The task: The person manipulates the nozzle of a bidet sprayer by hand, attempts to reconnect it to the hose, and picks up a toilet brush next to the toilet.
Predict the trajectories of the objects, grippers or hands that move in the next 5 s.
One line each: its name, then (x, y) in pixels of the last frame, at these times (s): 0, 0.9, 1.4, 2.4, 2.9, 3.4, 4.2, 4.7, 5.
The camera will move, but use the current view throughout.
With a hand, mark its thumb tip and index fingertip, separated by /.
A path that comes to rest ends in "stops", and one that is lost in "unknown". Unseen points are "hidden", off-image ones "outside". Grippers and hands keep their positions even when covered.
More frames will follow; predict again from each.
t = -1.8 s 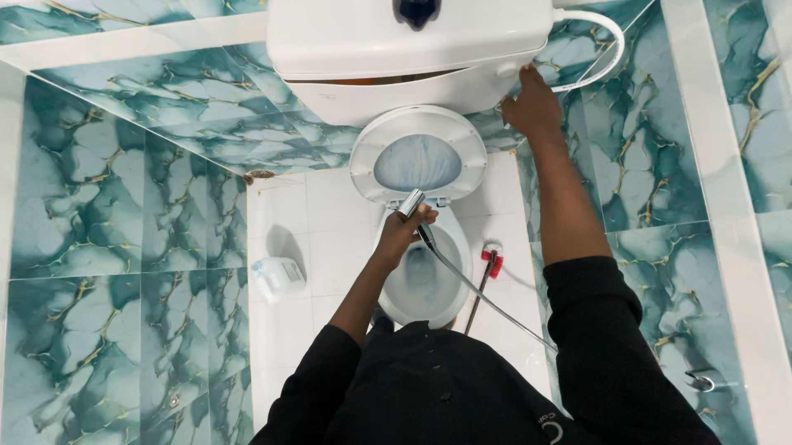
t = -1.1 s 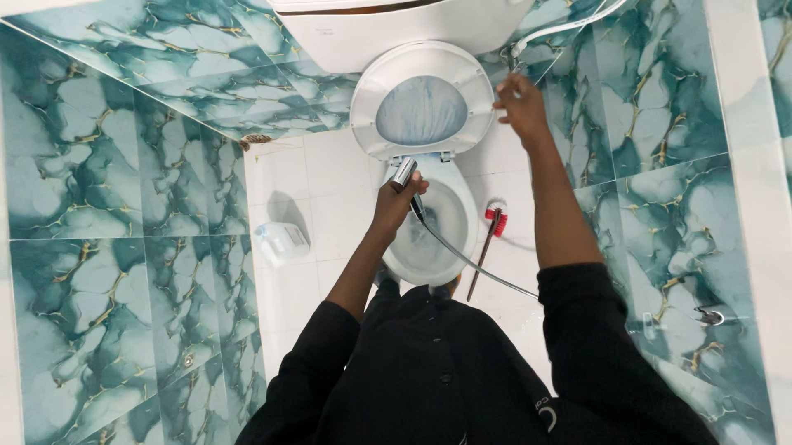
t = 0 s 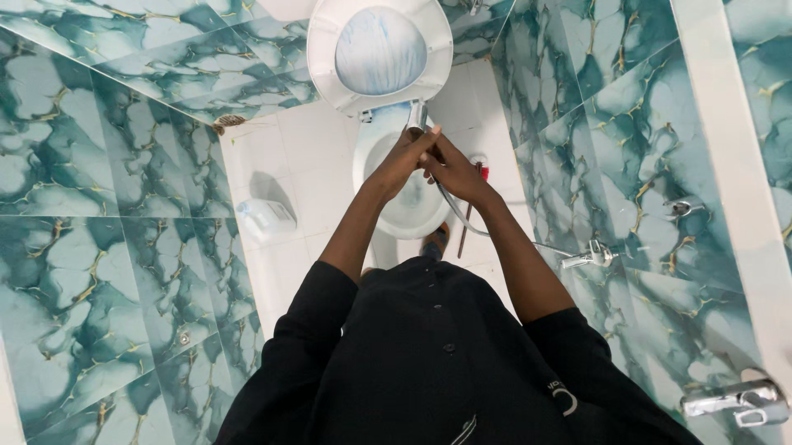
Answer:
chrome bidet sprayer with hose: (417, 120) (367, 226) (397, 232) (442, 251) (437, 249) (429, 249) (428, 240) (428, 238) (430, 234)
left hand: (434, 130)/(430, 143) (360, 232)/(382, 232) (402, 243)/(414, 248) (453, 265)/(453, 272) (447, 263)/(448, 267) (438, 262)/(446, 265) (437, 256)/(445, 255) (438, 256)/(440, 259) (440, 253)/(443, 252)
right hand: (422, 156)/(418, 139) (370, 245)/(369, 241) (403, 248)/(397, 245) (445, 269)/(439, 278) (443, 268)/(436, 273) (435, 269)/(430, 277) (433, 260)/(428, 264) (432, 263)/(423, 255) (434, 259)/(424, 257)

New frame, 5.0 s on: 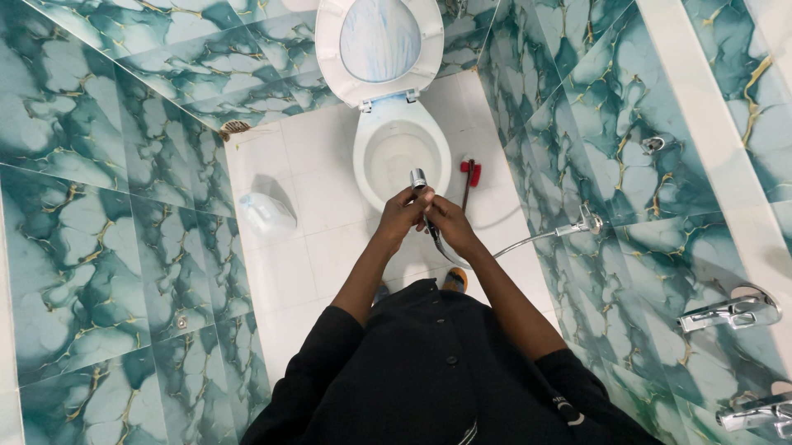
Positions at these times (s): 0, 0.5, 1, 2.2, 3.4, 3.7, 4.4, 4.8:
chrome bidet sprayer with hose: (420, 183) (424, 179) (434, 177) (735, 137) (675, 155) stops
red toilet brush: (468, 188) (468, 188) (468, 188) (468, 188) (468, 188) (468, 188) (469, 217) (470, 217)
left hand: (429, 192)/(432, 197) (436, 192)/(437, 190) (445, 194)/(447, 189) (647, 199)/(643, 186) (478, 247)/(476, 246) (449, 249)/(448, 250) (456, 254)/(453, 251) (456, 259)/(453, 256)
right hand: (424, 204)/(416, 207) (429, 201)/(418, 196) (437, 203)/(429, 198) (707, 149)/(739, 134) (506, 259)/(500, 254) (486, 259)/(481, 256) (458, 261)/(466, 263) (461, 256)/(464, 259)

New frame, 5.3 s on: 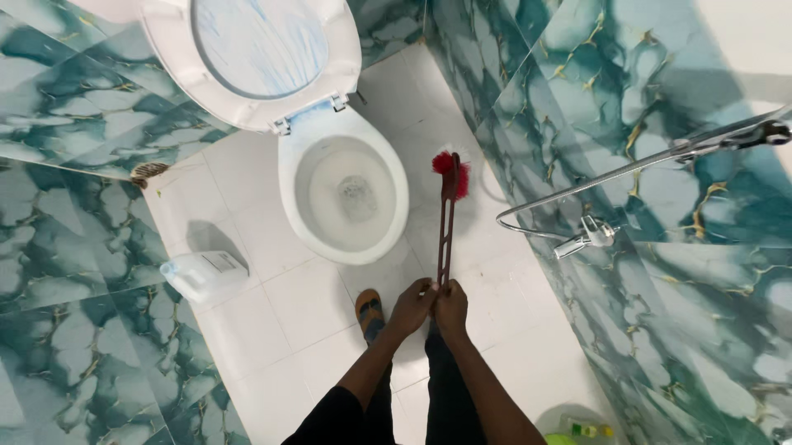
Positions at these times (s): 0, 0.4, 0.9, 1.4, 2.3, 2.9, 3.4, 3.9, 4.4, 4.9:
chrome bidet sprayer with hose: (738, 135) (738, 135) (738, 135) (738, 135) (760, 16) (419, 146) (383, 164) (406, 207) (406, 224) (442, 239)
red toilet brush: (447, 222) (432, 181) (435, 155) (598, 102) outside (332, 101) (328, 141) (348, 159) (364, 152) (425, 181)
left hand: (434, 287)/(429, 282) (457, 289)/(441, 283) (504, 308)/(480, 310) (659, 235)/(645, 249) (762, 95)/(715, 97) (428, 208)/(422, 184) (401, 257)/(380, 216) (421, 245)/(402, 230) (478, 278)/(401, 210) (521, 300)/(508, 276)
right hand: (436, 283)/(439, 294) (429, 307)/(424, 313) (459, 350)/(454, 327) (658, 323)/(617, 298) outside (455, 211)/(431, 208) (375, 255)/(373, 195) (420, 307)/(403, 220) (439, 333)/(426, 247) (564, 275)/(561, 255)

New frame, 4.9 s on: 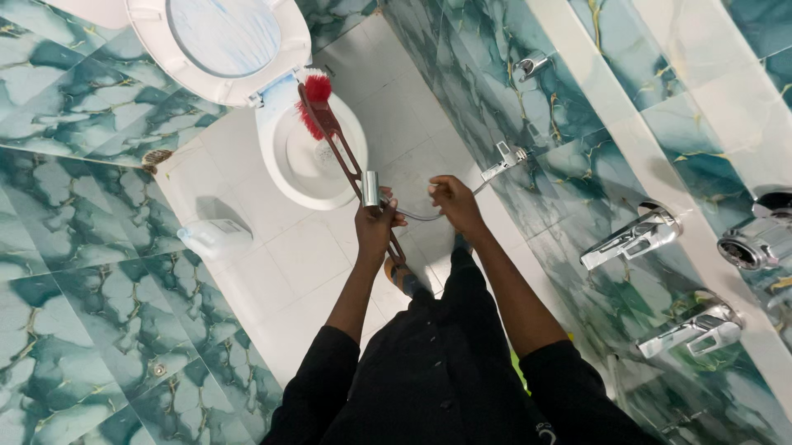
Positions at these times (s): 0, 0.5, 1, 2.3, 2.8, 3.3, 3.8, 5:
chrome bidet sprayer with hose: (371, 190) (399, 204) (388, 213) (365, 212) (355, 214) (368, 207) (392, 193) (396, 184)
red toilet brush: (340, 151) (372, 151) (364, 169) (338, 184) (328, 188) (348, 183) (374, 154) (381, 142)
chrome valve lever handle: (506, 153) (487, 155) (493, 159) (505, 158) stops
left hand: (394, 201)/(389, 191) (410, 204)/(407, 191) (402, 214)/(398, 203) (380, 231)/(379, 227) (376, 234)/(374, 231) (386, 228)/(386, 226) (418, 203)/(410, 196) (420, 190)/(412, 183)
right hand: (430, 190)/(432, 181) (481, 167)/(495, 149) (481, 172)/(477, 169) (369, 240)/(369, 214) (358, 241)/(361, 222) (371, 237)/(373, 215) (465, 179)/(480, 184) (504, 166)/(519, 157)

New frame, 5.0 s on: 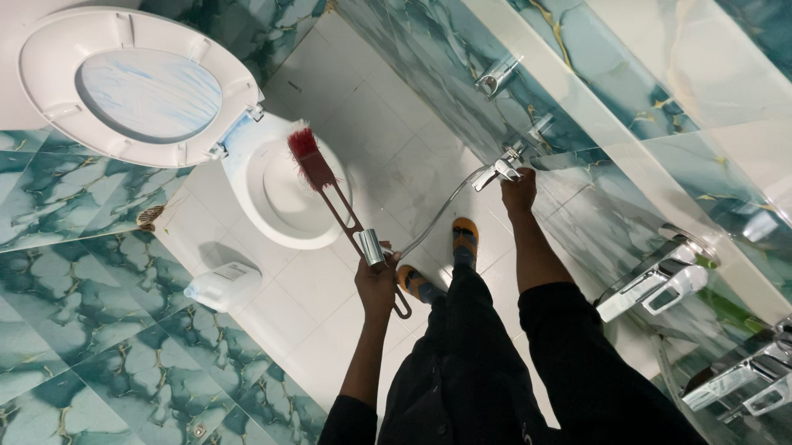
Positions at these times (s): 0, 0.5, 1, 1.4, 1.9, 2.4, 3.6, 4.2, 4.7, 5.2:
chrome bidet sprayer with hose: (372, 247) (359, 282) (344, 321) (330, 333) (327, 325) (337, 310) (355, 263) (321, 303) (205, 335) (139, 326)
red toilet brush: (339, 208) (322, 234) (302, 271) (292, 280) (291, 280) (300, 270) (319, 231) (276, 258) (205, 306) (133, 299)
chrome valve lever handle: (507, 171) (505, 178) (505, 178) (505, 178) (505, 178) (506, 175) (483, 158) stops
left hand: (399, 255)/(390, 246) (388, 275)/(378, 265) (369, 311)/(363, 308) (359, 320)/(356, 318) (357, 318)/(352, 311) (367, 300)/(355, 292) (385, 261)/(374, 256) (357, 292)/(353, 292) (255, 319)/(265, 299) (194, 313)/(213, 302)
right hand: (504, 177)/(520, 162) (436, 254)/(439, 247) (362, 334)/(356, 294) (344, 342)/(339, 310) (342, 342)/(337, 299) (477, 199)/(500, 182) (407, 218)/(406, 216) (351, 315)/(331, 284) (259, 309)/(254, 305) (207, 301)/(202, 289)

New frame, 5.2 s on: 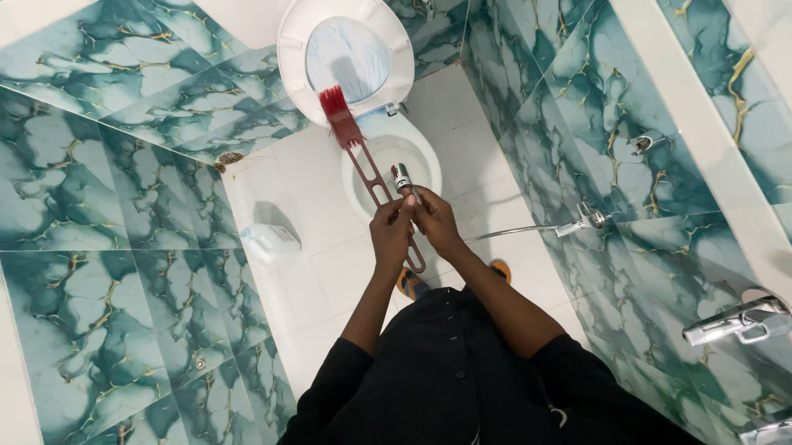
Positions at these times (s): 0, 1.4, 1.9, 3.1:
chrome bidet sprayer with hose: (403, 179) (746, 91) (760, 102) (678, 89)
red toilet brush: (366, 167) (522, 128) (489, 138) (404, 130)
left hand: (411, 199)/(411, 204) (550, 187)/(542, 178) (524, 188)/(516, 181) (414, 198)/(405, 191)
right hand: (412, 199)/(402, 191) (685, 117)/(698, 105) (687, 130)/(704, 122) (399, 167)/(394, 179)

